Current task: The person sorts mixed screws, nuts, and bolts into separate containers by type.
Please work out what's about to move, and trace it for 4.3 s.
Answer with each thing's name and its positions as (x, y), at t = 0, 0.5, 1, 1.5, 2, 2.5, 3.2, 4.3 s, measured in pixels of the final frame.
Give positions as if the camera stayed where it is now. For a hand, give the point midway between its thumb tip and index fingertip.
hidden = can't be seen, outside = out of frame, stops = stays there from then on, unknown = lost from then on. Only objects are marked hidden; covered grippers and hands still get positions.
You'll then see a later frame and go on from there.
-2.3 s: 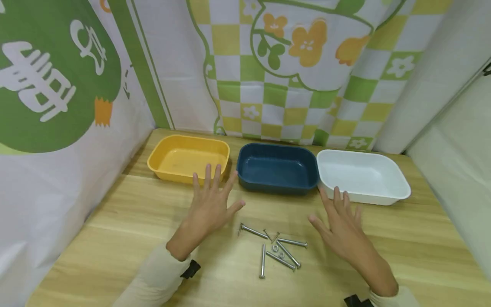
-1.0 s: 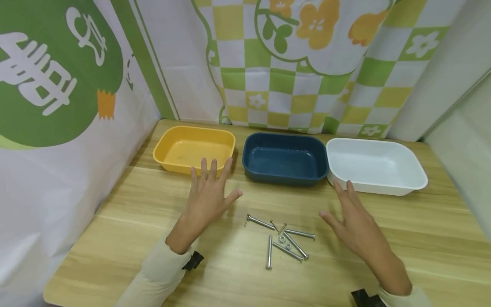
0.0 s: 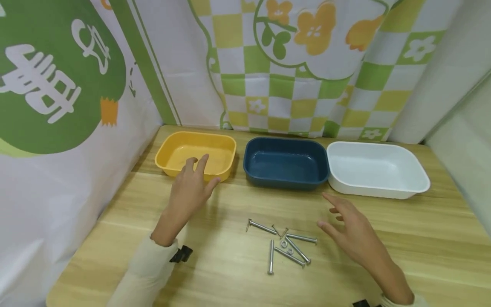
long silver bolt: (302, 238) (302, 238) (302, 238) (302, 238) (302, 238) (302, 238) (302, 239) (300, 220)
left hand: (217, 167) (196, 164) (178, 158) (169, 157) (161, 153) stops
right hand: (322, 206) (321, 210) (324, 218) (321, 228) (315, 232) (309, 236) (307, 238) (309, 223)

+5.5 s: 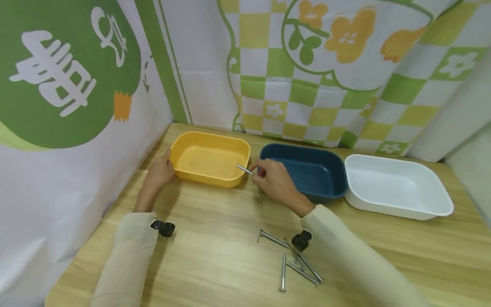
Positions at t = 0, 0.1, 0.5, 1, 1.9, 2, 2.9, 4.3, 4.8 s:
long silver bolt: (245, 170) (240, 168) (227, 169) (217, 170) (191, 172) stops
right hand: (255, 173) (249, 171) (236, 171) (230, 172) (238, 164) (240, 163) (273, 181) (323, 227) (333, 243)

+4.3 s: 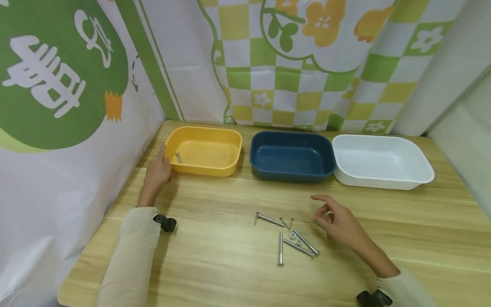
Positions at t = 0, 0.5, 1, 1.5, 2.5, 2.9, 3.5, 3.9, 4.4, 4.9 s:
long silver bolt: (305, 241) (305, 241) (305, 241) (305, 241) (300, 238) (301, 235) (286, 212) (267, 194) (244, 171) (228, 160)
right hand: (313, 206) (323, 219) (315, 229) (310, 233) (306, 240) (307, 237) (293, 215) (274, 196) (251, 174) (235, 162)

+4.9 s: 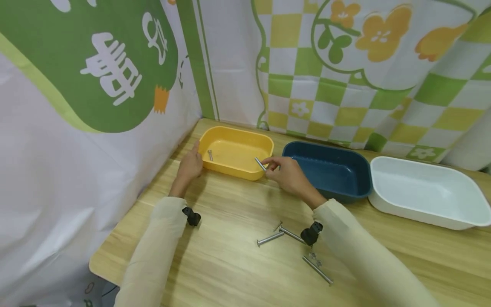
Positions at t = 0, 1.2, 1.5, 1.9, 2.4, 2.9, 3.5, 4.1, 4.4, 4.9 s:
long silver bolt: (261, 165) (245, 158) (241, 158) (236, 157) (228, 156) stops
right hand: (267, 168) (252, 162) (250, 163) (250, 164) (254, 161) (266, 165) (277, 180) (296, 198) (303, 204) (318, 215)

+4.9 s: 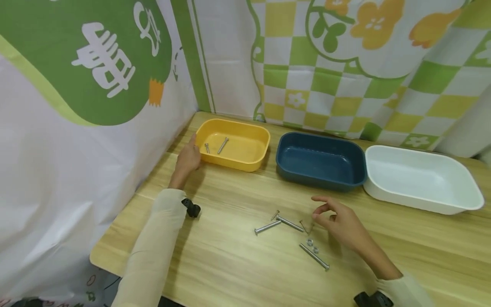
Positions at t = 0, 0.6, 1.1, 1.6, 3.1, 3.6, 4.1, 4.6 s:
long silver bolt: (314, 257) (314, 257) (314, 257) (314, 257) (308, 250) (306, 244) (304, 224) (294, 211)
right hand: (314, 205) (331, 219) (330, 234) (321, 248) (310, 251) (308, 245) (307, 225) (297, 212)

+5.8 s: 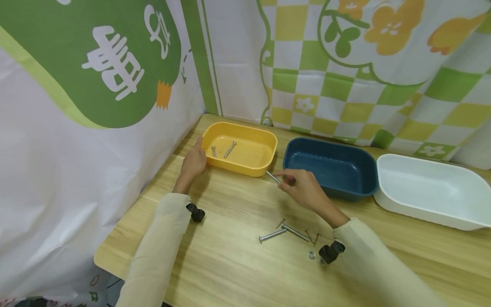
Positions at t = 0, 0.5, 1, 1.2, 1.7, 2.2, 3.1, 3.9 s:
long silver bolt: (275, 178) (267, 169) (259, 160) (256, 157) (249, 156) (247, 153) (243, 147) (243, 147)
right hand: (278, 179) (270, 168) (263, 161) (259, 159) (254, 157) (252, 160) (263, 159) (272, 179)

